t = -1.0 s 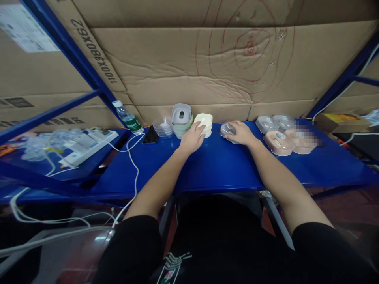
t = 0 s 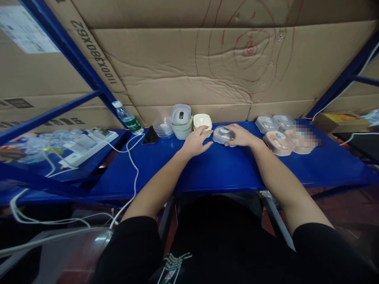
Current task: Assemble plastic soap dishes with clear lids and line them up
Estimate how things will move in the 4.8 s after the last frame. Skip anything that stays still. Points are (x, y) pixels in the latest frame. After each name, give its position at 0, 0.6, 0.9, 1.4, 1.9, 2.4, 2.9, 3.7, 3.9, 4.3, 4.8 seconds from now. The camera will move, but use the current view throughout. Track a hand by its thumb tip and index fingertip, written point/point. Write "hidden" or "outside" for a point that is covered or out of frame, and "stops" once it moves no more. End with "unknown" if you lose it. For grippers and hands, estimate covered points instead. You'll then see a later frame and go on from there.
clear plastic lid: (223, 133) (221, 136) (223, 123) (223, 128) (145, 99) (159, 121) (162, 124) stops
gray soap dish base: (224, 137) (221, 144) (220, 143) (220, 143) (220, 143) (220, 143) (220, 143) (222, 140) (222, 135) (222, 131) (216, 138)
cream drain insert: hidden hidden hidden hidden hidden hidden hidden hidden (222, 143) (222, 139) (214, 134)
left hand: (211, 142)/(212, 132) (214, 149)/(214, 128) (209, 137)/(215, 129) (207, 135)/(209, 134) (153, 116)/(153, 115) (163, 124)/(160, 118) (164, 122)/(159, 116) (214, 150)/(215, 135) (214, 149)/(217, 132) (214, 148)/(216, 133) (211, 147)/(209, 128)
right hand: (225, 145)/(221, 127) (222, 138)/(219, 126) (232, 121)/(225, 122) (236, 110)/(220, 122) (238, 107)/(229, 116) (229, 115)/(229, 119) (221, 132)/(223, 123) (219, 139)/(215, 130) (221, 131)/(216, 133) (226, 123)/(216, 134) (217, 148)/(215, 115)

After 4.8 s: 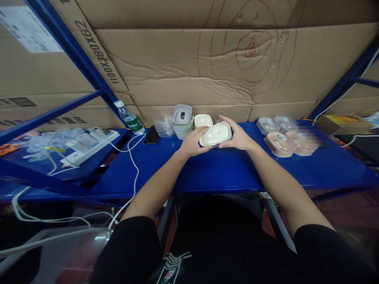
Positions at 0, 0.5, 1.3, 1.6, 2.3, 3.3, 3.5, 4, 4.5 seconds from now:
gray soap dish base: (218, 139) (220, 138) (223, 137) (223, 138) (219, 142) (220, 142) (220, 141) (222, 133) (228, 125)
cream drain insert: (216, 134) (217, 134) (217, 134) (216, 135) (212, 140) (212, 138) (215, 137) (221, 125) (206, 113)
left hand: (212, 147)/(210, 128) (212, 147)/(211, 133) (212, 149)/(211, 132) (211, 149)/(210, 134) (217, 154)/(217, 129) (215, 151)/(214, 131) (214, 147)/(214, 134) (205, 133)/(208, 128) (201, 127)/(207, 123)
right hand: (218, 148)/(217, 115) (220, 147)/(218, 115) (216, 148)/(221, 112) (217, 149)/(219, 113) (214, 155)/(212, 122) (216, 152)/(213, 124) (217, 148)/(218, 130) (233, 126)/(228, 120) (232, 124)/(232, 113)

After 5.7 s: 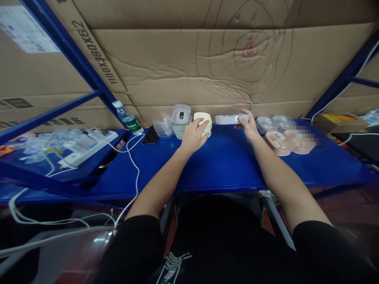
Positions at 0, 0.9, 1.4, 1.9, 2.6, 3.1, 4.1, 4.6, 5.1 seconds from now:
gray soap dish base: (231, 119) (162, 92) (164, 101) (179, 108) stops
clear plastic lid: (280, 140) (280, 140) (280, 140) (280, 140) (280, 140) (280, 140) (240, 138) (222, 137) (221, 133)
pink soap dish base: (280, 145) (280, 145) (280, 145) (280, 145) (280, 145) (280, 145) (237, 142) (221, 141) (219, 144)
left hand: (208, 133)/(208, 122) (167, 116)/(157, 107) (164, 116)/(154, 106) (180, 122)/(172, 110) (184, 123)/(176, 111) (185, 124)/(177, 114) (187, 123)/(177, 110) (200, 131)/(198, 122) (215, 149)/(216, 133)
right hand: (238, 117)/(239, 108) (219, 137)/(224, 120) (220, 142)/(222, 125) (220, 144)/(221, 127) (220, 145)/(221, 128) (220, 145)/(220, 128) (225, 141)/(224, 124) (227, 149)/(222, 128) (223, 139)/(221, 126)

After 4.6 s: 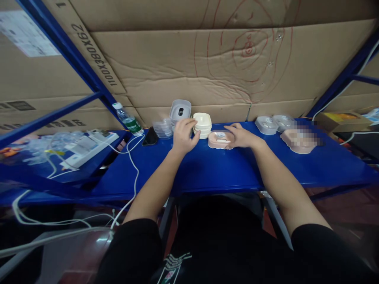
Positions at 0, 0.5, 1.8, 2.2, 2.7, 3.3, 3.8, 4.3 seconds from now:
clear plastic lid: (221, 137) (220, 134) (158, 120) (161, 122) stops
pink soap dish base: (221, 141) (219, 144) (218, 144) (218, 143) (219, 146) (222, 139) (221, 135) (227, 126)
cream drain insert: hidden hidden hidden hidden hidden (221, 146) (221, 136) (221, 130)
left hand: (199, 132)/(197, 122) (215, 149)/(215, 133) (159, 121)/(150, 114) (158, 120)/(146, 112) (206, 138)/(204, 127) (216, 154)/(216, 130) (214, 148)/(213, 125) (215, 148)/(213, 130)
right hand: (227, 149)/(222, 128) (223, 139)/(220, 126) (222, 135)/(221, 130) (219, 145)/(219, 133) (219, 148)/(216, 137) (221, 137)/(214, 133) (232, 121)/(216, 132) (224, 129)/(222, 114)

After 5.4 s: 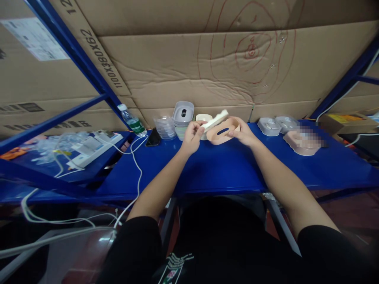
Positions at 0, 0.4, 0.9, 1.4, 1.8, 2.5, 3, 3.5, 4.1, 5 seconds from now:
pink soap dish base: (223, 131) (244, 111) (244, 112) (242, 114) (237, 115) (227, 120) (181, 107) (182, 110) stops
cream drain insert: (214, 121) (207, 111) (204, 119) stops
clear plastic lid: (269, 125) (269, 125) (269, 125) (269, 125) (269, 125) (269, 125) (269, 125) (269, 125) (269, 125) (245, 132)
gray soap dish base: (269, 129) (269, 129) (269, 129) (269, 129) (269, 129) (269, 129) (269, 129) (269, 129) (269, 129) (246, 138)
left hand: (203, 128)/(202, 130) (215, 122)/(211, 121) (213, 126)/(210, 124) (213, 132)/(212, 122) (218, 133)/(217, 119) (219, 135)/(214, 131) (186, 120)/(182, 116) (188, 121)/(180, 112) (189, 121)/(179, 112) (223, 146)/(223, 142)
right hand: (226, 133)/(226, 119) (241, 116)/(255, 101) (239, 117)/(259, 100) (237, 120)/(256, 101) (236, 121)/(249, 101) (243, 124)/(242, 101) (229, 125)/(236, 105) (228, 126)/(235, 108) (243, 118)/(257, 105) (235, 134)/(245, 122)

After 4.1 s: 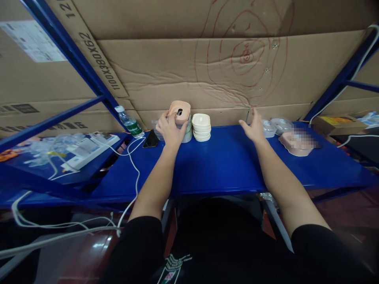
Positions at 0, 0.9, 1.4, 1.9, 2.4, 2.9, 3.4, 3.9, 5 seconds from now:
clear plastic lid: (268, 127) (242, 133) (230, 139) (225, 141) (223, 142) (225, 131) (233, 137) (177, 90) (160, 124)
gray soap dish base: (268, 132) (242, 139) (231, 144) (227, 148) stops
left hand: (187, 123)/(177, 114) (220, 147)/(221, 144) (218, 149)/(220, 140) (218, 149)/(219, 139) (218, 149)/(219, 141) (216, 141)/(219, 135) (218, 143)/(216, 140) (180, 117)/(175, 114) (169, 126)/(152, 113)
right hand: (239, 120)/(253, 108) (232, 135)/(242, 124) (228, 148)/(229, 130) (228, 151)/(221, 134) (226, 151)/(220, 133) (236, 131)/(226, 131) (243, 121)/(223, 139) (250, 110)/(227, 119) (241, 116)/(225, 123)

